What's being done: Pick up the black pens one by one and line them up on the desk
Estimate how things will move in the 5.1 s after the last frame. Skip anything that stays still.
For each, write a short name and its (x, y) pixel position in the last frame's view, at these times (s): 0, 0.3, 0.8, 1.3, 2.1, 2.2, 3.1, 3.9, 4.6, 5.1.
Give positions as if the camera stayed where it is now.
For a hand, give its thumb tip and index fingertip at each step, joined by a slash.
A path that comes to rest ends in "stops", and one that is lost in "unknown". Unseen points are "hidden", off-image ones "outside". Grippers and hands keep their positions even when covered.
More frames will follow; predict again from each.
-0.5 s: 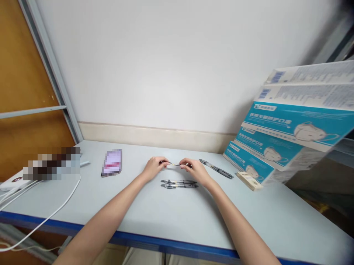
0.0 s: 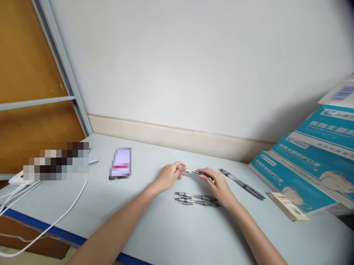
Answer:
black gel pen: (196, 173) (195, 173) (194, 172) (196, 169) (195, 173) (195, 172) (195, 174) (195, 176) (216, 174) (237, 180)
left hand: (185, 169)/(186, 171) (184, 168)/(187, 168) (184, 171)/(187, 174) (185, 167)/(187, 166) (184, 170)/(185, 179) (185, 172)/(186, 175) (185, 172)/(185, 172) (186, 175)/(185, 179) (185, 173)/(181, 167) (177, 167)/(174, 167)
right hand: (200, 174)/(195, 174) (201, 174)/(196, 173) (199, 173)/(195, 173) (201, 171)/(197, 170) (203, 172)/(198, 173) (202, 173)/(197, 173) (203, 173)/(199, 181) (203, 176)/(198, 179) (205, 169)/(210, 181) (222, 172)/(225, 178)

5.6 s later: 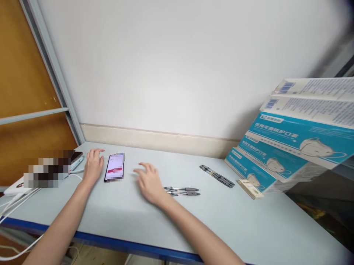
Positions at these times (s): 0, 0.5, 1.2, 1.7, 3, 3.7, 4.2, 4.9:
left hand: (102, 155)/(105, 150) (104, 155)/(108, 150) (104, 156)/(107, 152) (103, 157)/(108, 154) (103, 157)/(108, 156) (102, 158)/(108, 156) (100, 159)/(107, 156) (97, 161)/(107, 157)
right hand: (140, 176)/(135, 170) (123, 175)/(121, 172) (124, 174)/(124, 168) (126, 168)/(123, 165) (125, 161)/(121, 164) (124, 161)/(122, 163) (125, 162)/(122, 162) (131, 158)/(126, 156)

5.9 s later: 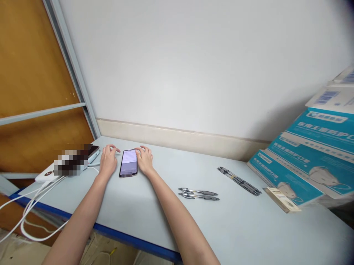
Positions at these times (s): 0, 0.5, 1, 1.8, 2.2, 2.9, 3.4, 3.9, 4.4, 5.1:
left hand: (111, 157)/(120, 152) (112, 157)/(120, 153) (113, 157)/(120, 153) (113, 157)/(121, 154) (114, 157)/(120, 154) (114, 157)/(121, 155) (114, 157)/(121, 155) (111, 158)/(118, 155) (112, 158)/(119, 155) (191, 183)/(190, 179)
right hand: (137, 151)/(135, 149) (140, 149)/(135, 150) (140, 149)/(135, 154) (140, 149)/(134, 154) (142, 148)/(134, 154) (144, 150)/(135, 155) (145, 148)/(137, 152) (140, 152)/(134, 158) (144, 154)/(139, 156) (203, 189)/(202, 187)

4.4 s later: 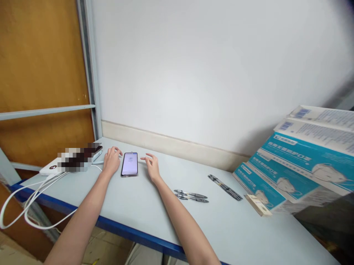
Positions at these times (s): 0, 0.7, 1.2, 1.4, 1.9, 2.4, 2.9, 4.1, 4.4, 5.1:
black gel pen: (191, 194) (191, 194) (191, 190) (191, 182) (193, 176) stops
left hand: (115, 158)/(122, 156) (187, 185)/(186, 182) (185, 190)/(184, 188) (185, 184)/(184, 180) (186, 173)/(185, 175) (186, 172)/(184, 175) (187, 173)/(185, 174) (186, 174)/(184, 178) stops
right hand: (147, 157)/(141, 158) (196, 192)/(195, 190) (198, 189)/(197, 190) (199, 181)/(197, 183) (197, 175)/(194, 179) (196, 177)/(192, 182) (199, 175)/(197, 182) (197, 178)/(193, 176) (201, 178)/(195, 173) (198, 176)/(194, 177)

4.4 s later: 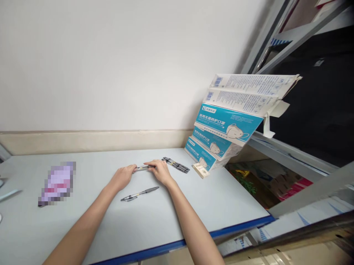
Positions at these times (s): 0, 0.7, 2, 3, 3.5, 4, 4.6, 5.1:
black gel pen: (142, 168) (140, 169) (143, 167) (143, 166) (143, 168) (143, 170) (159, 163) (167, 162)
left hand: (135, 169)/(135, 174) (133, 170)/(132, 175) (133, 168)/(134, 171) (137, 168)/(138, 161) (137, 169)/(139, 172) (137, 172)/(137, 173) (140, 186)/(137, 181) (137, 190)/(136, 190)
right hand: (151, 168)/(145, 165) (148, 167)/(145, 169) (149, 170)/(148, 164) (150, 166)/(147, 166) (152, 165)/(149, 166) (152, 167)/(149, 169) (149, 163)/(157, 168) (157, 160)/(162, 165)

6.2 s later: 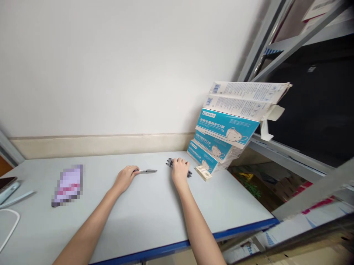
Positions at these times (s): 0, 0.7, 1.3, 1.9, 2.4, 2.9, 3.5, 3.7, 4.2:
left hand: (139, 171)/(140, 174) (140, 170)/(141, 172) (139, 173)/(139, 177) (139, 173)/(139, 176) (144, 177)/(142, 179) (140, 173)/(138, 175) (135, 171)/(137, 175) (137, 174)/(140, 178) (139, 173)/(140, 179)
right hand: (179, 166)/(175, 165) (152, 171)/(149, 176) (149, 176)/(149, 169) (150, 175)/(149, 170) (151, 176)/(149, 178) (153, 172)/(148, 169) (157, 169)/(153, 171) (152, 173)/(148, 174) (149, 176)/(149, 170)

